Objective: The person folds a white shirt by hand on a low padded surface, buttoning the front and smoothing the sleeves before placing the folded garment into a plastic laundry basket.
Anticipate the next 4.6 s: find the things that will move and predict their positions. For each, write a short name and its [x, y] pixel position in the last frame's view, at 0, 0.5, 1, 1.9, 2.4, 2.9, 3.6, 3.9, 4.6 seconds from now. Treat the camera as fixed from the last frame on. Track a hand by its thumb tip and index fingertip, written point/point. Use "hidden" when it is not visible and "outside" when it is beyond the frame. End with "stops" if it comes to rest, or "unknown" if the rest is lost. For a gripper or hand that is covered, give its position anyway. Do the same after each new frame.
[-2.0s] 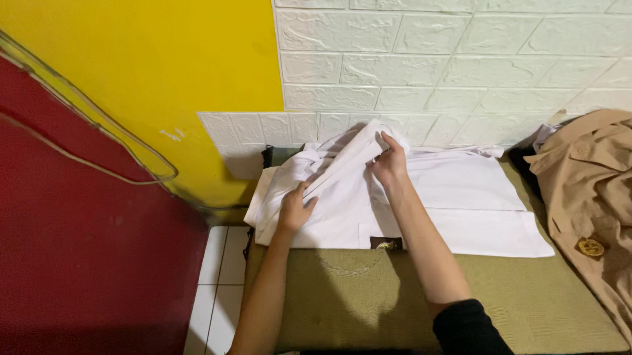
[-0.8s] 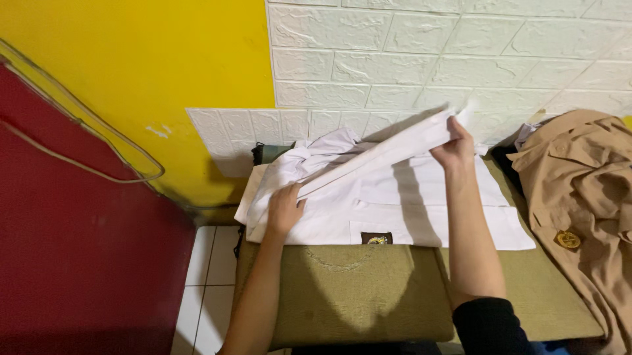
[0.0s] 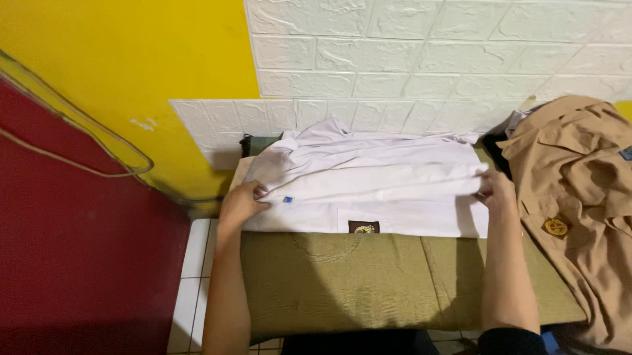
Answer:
left hand: [270, 207]/[264, 192] [274, 209]/[281, 201] [269, 214]/[283, 211] [307, 227]/[326, 224] [263, 233]/[272, 220] [246, 227]/[244, 223] [294, 236]/[290, 211] [289, 208]/[279, 203] [293, 209]/[282, 199]
right hand: [479, 168]/[475, 169] [476, 213]/[476, 195] [488, 213]/[492, 198] [421, 232]/[403, 216] [456, 222]/[456, 213] [318, 226]/[299, 217] [334, 190]/[330, 173] [356, 170]/[359, 165] [357, 168]/[351, 167]

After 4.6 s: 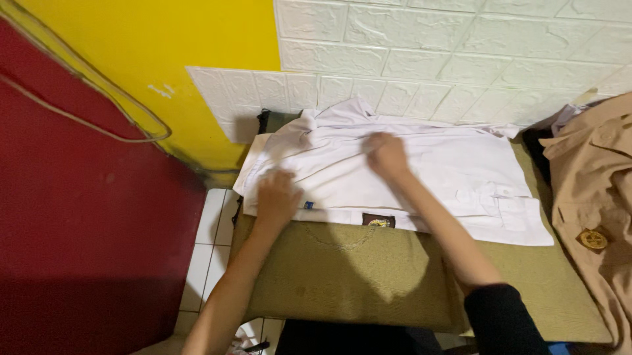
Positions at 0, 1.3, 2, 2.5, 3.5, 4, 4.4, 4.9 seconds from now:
white long-sleeved shirt: [387, 177] [371, 183] [372, 177] [371, 176] [365, 177] stops
left hand: [304, 191]/[294, 180] [471, 208]/[466, 193] [500, 200]/[497, 198] [500, 199]/[496, 196] [481, 198]/[478, 200] [483, 197]/[482, 199] [488, 202]/[482, 202] [485, 198]/[481, 197]
right hand: [374, 153]/[368, 151] [515, 199]/[510, 192] [500, 215]/[510, 212] [501, 214]/[506, 211] [502, 202]/[506, 196] [499, 202]/[503, 196] stops

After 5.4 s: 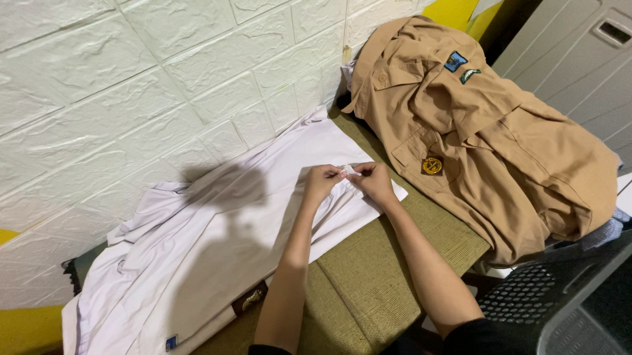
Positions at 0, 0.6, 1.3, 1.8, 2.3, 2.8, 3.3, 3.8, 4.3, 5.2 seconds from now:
white long-sleeved shirt: [230, 240] [231, 240] [230, 238] [232, 238] [232, 238] [233, 236] [232, 236] [232, 233] [224, 242] [228, 226]
left hand: [345, 175]/[342, 172] [343, 172]/[342, 171] [342, 170]/[339, 170] [346, 171]/[340, 171] [347, 175]/[344, 175] [346, 177]/[342, 177] [347, 179]/[341, 177] [347, 205]/[335, 181] [306, 272]/[299, 242] [147, 334]/[164, 298]
right hand: [348, 177]/[353, 174] [348, 175]/[351, 173] [351, 173]/[351, 169] [349, 171]/[350, 169] [350, 171]/[351, 171] [351, 171]/[351, 171] [348, 172]/[349, 170] [330, 185]/[323, 175] [284, 241]/[270, 213] [356, 194]/[326, 190]

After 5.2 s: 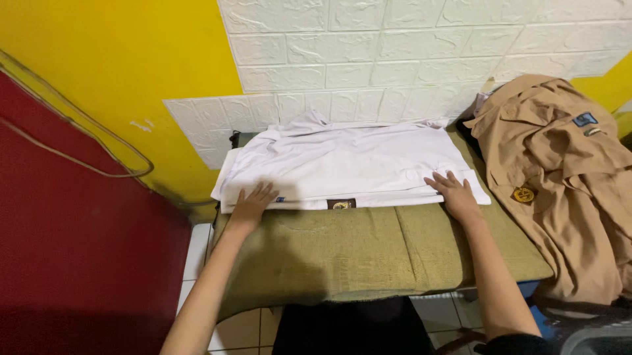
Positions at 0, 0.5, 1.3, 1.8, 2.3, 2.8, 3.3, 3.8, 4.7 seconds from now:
white long-sleeved shirt: [344, 166] [355, 188] [361, 197] [362, 193] [356, 190] [346, 187] [352, 189] [352, 189] [347, 208]
left hand: [254, 208]/[277, 191] [258, 243]/[287, 221] [261, 189]/[248, 172] [247, 171]/[237, 178] [251, 187]/[238, 194] [234, 185]/[232, 186] [237, 188]/[235, 194] [232, 184]/[232, 190] [352, 174]/[347, 158]
right hand: [450, 195]/[426, 179] [482, 228]/[455, 208] [379, 207]/[382, 191] [294, 207]/[288, 190] [264, 157]/[254, 154] [244, 205]/[230, 182] [249, 192]/[240, 178] [264, 242]/[247, 231] [408, 172]/[410, 157]

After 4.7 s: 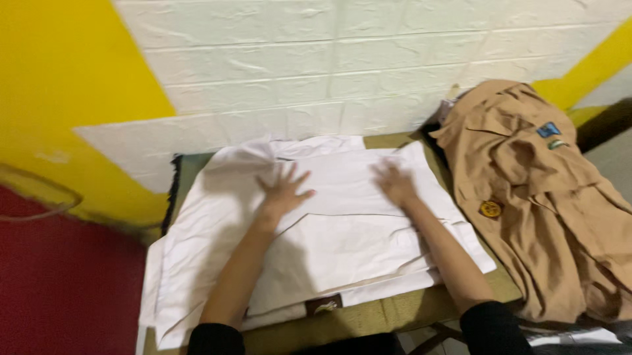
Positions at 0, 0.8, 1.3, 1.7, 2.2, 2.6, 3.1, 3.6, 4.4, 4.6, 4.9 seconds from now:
white long-sleeved shirt: [311, 227] [312, 234] [313, 232] [311, 232] [315, 230] [315, 229] [320, 223] [323, 244] [315, 246] [316, 248] [321, 250]
left hand: [313, 193]/[307, 173] [302, 167]/[297, 163] [326, 167]/[323, 155] [327, 171]/[318, 152] [317, 169]/[308, 152] [247, 183]/[243, 170] [214, 173]/[201, 169] [211, 235]/[206, 224] [295, 179]/[274, 177] [307, 173]/[306, 159] [311, 264]/[319, 262]
right hand: [373, 182]/[374, 165] [418, 146]/[423, 150] [381, 155]/[384, 157] [370, 163]/[374, 150] [399, 158]/[402, 143] [389, 152]/[386, 138] [403, 151]/[402, 146] [433, 195]/[426, 190] [429, 218]/[429, 209] stops

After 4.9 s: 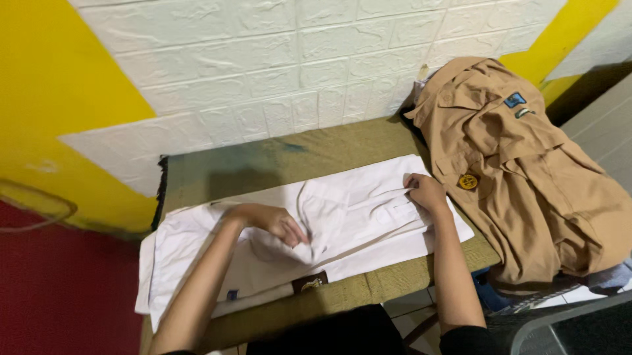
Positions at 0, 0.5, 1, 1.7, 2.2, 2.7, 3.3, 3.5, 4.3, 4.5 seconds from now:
white long-sleeved shirt: [304, 232] [305, 228] [311, 225] [307, 227] [310, 227] [310, 226] [310, 222] [310, 222] [309, 218] [308, 225]
left hand: [292, 244]/[301, 243] [311, 264]/[312, 256] [165, 200]/[181, 221] [157, 205]/[157, 195] [172, 206]/[171, 200] [165, 206]/[166, 209] [168, 203]/[163, 194] [170, 209]/[164, 195] [173, 203]/[170, 199] [178, 204]/[172, 200]
right hand: [410, 194]/[408, 186] [397, 196]/[400, 182] [247, 244]/[245, 219] [228, 278]/[205, 265] [234, 285]/[208, 270] [240, 291]/[207, 272] [236, 293]/[204, 273] [235, 294]/[203, 275] [320, 214]/[325, 211] [354, 196]/[356, 183]

